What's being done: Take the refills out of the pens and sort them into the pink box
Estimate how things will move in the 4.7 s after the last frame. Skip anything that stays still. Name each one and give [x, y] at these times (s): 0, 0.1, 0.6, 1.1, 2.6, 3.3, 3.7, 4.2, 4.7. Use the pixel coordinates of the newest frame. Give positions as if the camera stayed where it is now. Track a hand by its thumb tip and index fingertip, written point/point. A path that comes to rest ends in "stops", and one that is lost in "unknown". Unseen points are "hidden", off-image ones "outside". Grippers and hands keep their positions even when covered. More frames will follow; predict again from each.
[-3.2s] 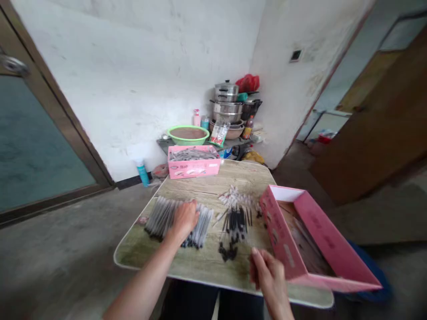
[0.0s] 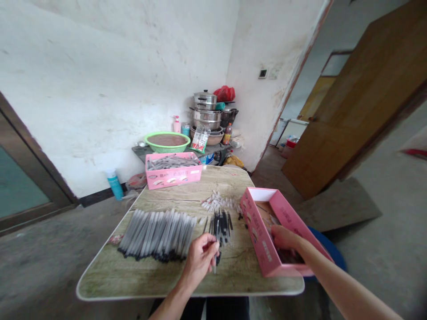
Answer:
translucent pen barrel: hidden [275, 226] [247, 215] [230, 234] [207, 234] [206, 236] [203, 235] [205, 238] [202, 238]
black ink refill: [216, 252] [214, 251] [222, 258] [220, 267] hidden hidden hidden hidden hidden
small black pen tip: hidden hidden hidden hidden [229, 241] [224, 250] [222, 247] [228, 249] [223, 246]
left hand: [221, 242]/[218, 247] [220, 241]/[217, 246] [226, 254]/[223, 259] [225, 253]/[225, 250] [215, 235]/[212, 237] [215, 238]/[212, 236] stops

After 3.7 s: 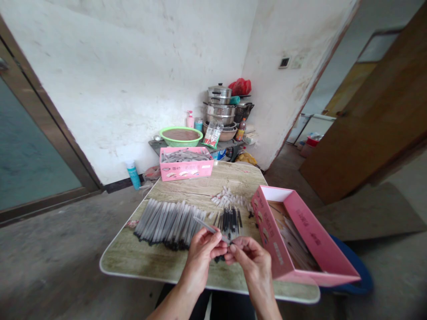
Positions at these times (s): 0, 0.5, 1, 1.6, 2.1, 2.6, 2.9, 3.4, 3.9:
translucent pen barrel: [211, 229] [213, 233] [210, 232] [214, 232] [233, 228] [242, 229] [239, 231] [226, 233] [223, 236]
small clear end plug: hidden hidden hidden hidden hidden [216, 196] [213, 197] [209, 214] [212, 220]
left hand: [222, 233]/[219, 232] [224, 236]/[221, 234] [222, 235]/[220, 234] [224, 235]/[222, 234] [229, 224]/[229, 220] [221, 199]/[218, 195] [213, 199]/[215, 198] [208, 213]/[213, 213] [213, 215]/[216, 216]
right hand: [231, 245]/[232, 246] [239, 238]/[233, 255] [235, 240]/[231, 254] [237, 240]/[233, 259] [244, 241]/[239, 257] [255, 245]/[249, 260] [254, 247]/[252, 265] [243, 248]/[244, 266] [237, 254]/[237, 268]

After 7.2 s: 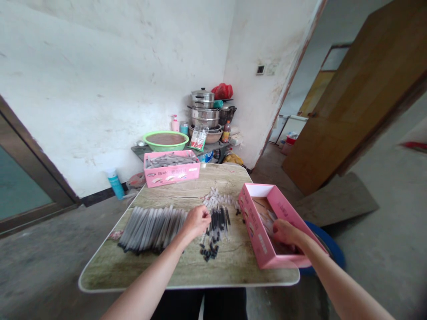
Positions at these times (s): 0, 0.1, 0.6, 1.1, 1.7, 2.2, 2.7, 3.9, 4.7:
translucent pen barrel: [273, 221] [269, 213] [248, 209] [235, 209] [215, 253] [199, 227] stops
black ink refill: [205, 230] [204, 236] [217, 246] [218, 253] hidden hidden hidden hidden hidden
left hand: [209, 219]/[209, 221] [211, 223]/[211, 224] [223, 237]/[224, 235] [224, 244]/[224, 243] [214, 227]/[218, 236] [197, 221]/[199, 222] stops
right hand: [267, 225]/[272, 229] [272, 227]/[276, 233] [245, 227]/[252, 231] [230, 221]/[233, 229] [214, 245]/[216, 260] [225, 243]/[222, 248] [217, 243]/[216, 244] [213, 244]/[220, 242] [212, 242]/[218, 243]

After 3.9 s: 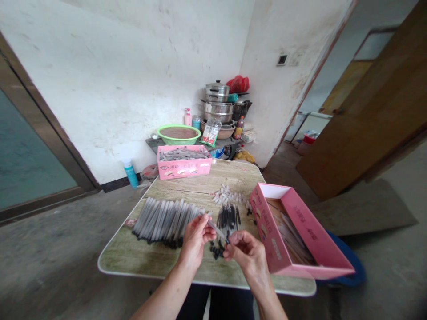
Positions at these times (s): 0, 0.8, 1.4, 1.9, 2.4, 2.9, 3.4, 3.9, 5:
translucent pen barrel: [216, 228] [213, 227] [218, 229] [220, 229] [218, 229] [218, 233] [237, 223] [237, 229] [222, 233]
small clear end plug: hidden hidden hidden hidden hidden hidden [208, 211] [220, 215] [212, 217]
left hand: [210, 215]/[212, 220] [210, 216]/[211, 221] [212, 219]/[215, 221] [211, 219]/[214, 221] [210, 220]/[214, 222] [212, 223]/[214, 226] [207, 212]/[208, 215] [216, 215]/[219, 214] [212, 211]/[215, 209]
right hand: [226, 245]/[232, 243] [225, 242]/[230, 243] [234, 238]/[233, 240] [236, 235]/[231, 252] [231, 238]/[229, 246] [233, 236]/[226, 252] [247, 239]/[243, 247] [249, 245]/[248, 258] [230, 249]/[227, 258]

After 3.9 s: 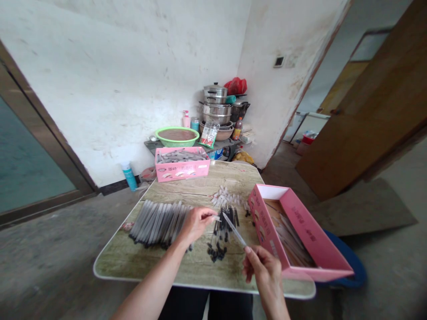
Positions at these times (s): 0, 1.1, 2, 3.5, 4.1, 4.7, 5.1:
translucent pen barrel: [235, 231] [219, 236] [205, 227] hidden hidden hidden hidden
translucent pen barrel: hidden hidden hidden [284, 235] [248, 228] [236, 234] [246, 222]
black ink refill: hidden hidden hidden hidden hidden [217, 231] [220, 244]
small clear end plug: [218, 218] [209, 220] [205, 214] hidden hidden hidden hidden
left hand: [213, 218]/[217, 216] [209, 214]/[212, 212] [202, 216]/[207, 208] [214, 216]/[215, 216] [222, 222]/[224, 224] [215, 224]/[216, 223] [226, 234]/[225, 234]
right hand: [247, 248]/[246, 261] [227, 253]/[224, 262] [200, 240]/[198, 244] [285, 244]/[282, 244] [249, 249]/[251, 257] [234, 252]/[238, 261] [243, 231]/[244, 241]

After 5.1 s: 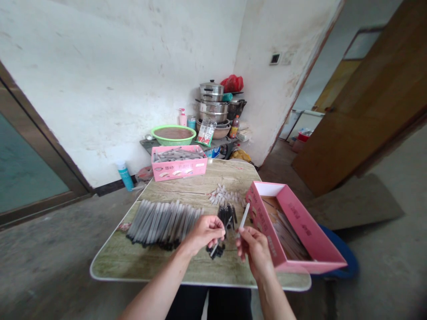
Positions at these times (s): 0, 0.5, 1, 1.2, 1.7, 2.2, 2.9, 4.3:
translucent pen barrel: [244, 219] [242, 218] [229, 231] [224, 236] [218, 236] [196, 217] [207, 222] [213, 227]
black ink refill: [218, 241] [222, 253] hidden hidden hidden hidden hidden hidden
left hand: [224, 231]/[223, 231] [228, 247]/[226, 243] [228, 231]/[223, 232] [224, 221]/[227, 230] [217, 218]/[218, 223] [201, 210]/[200, 209] [208, 214]/[206, 211] [212, 216]/[211, 214]
right hand: [241, 227]/[242, 237] [240, 220]/[239, 227] [230, 226]/[230, 241] [225, 230]/[223, 245] [215, 248]/[220, 256] [228, 245]/[225, 251] [226, 243]/[227, 246] [226, 236]/[226, 238]

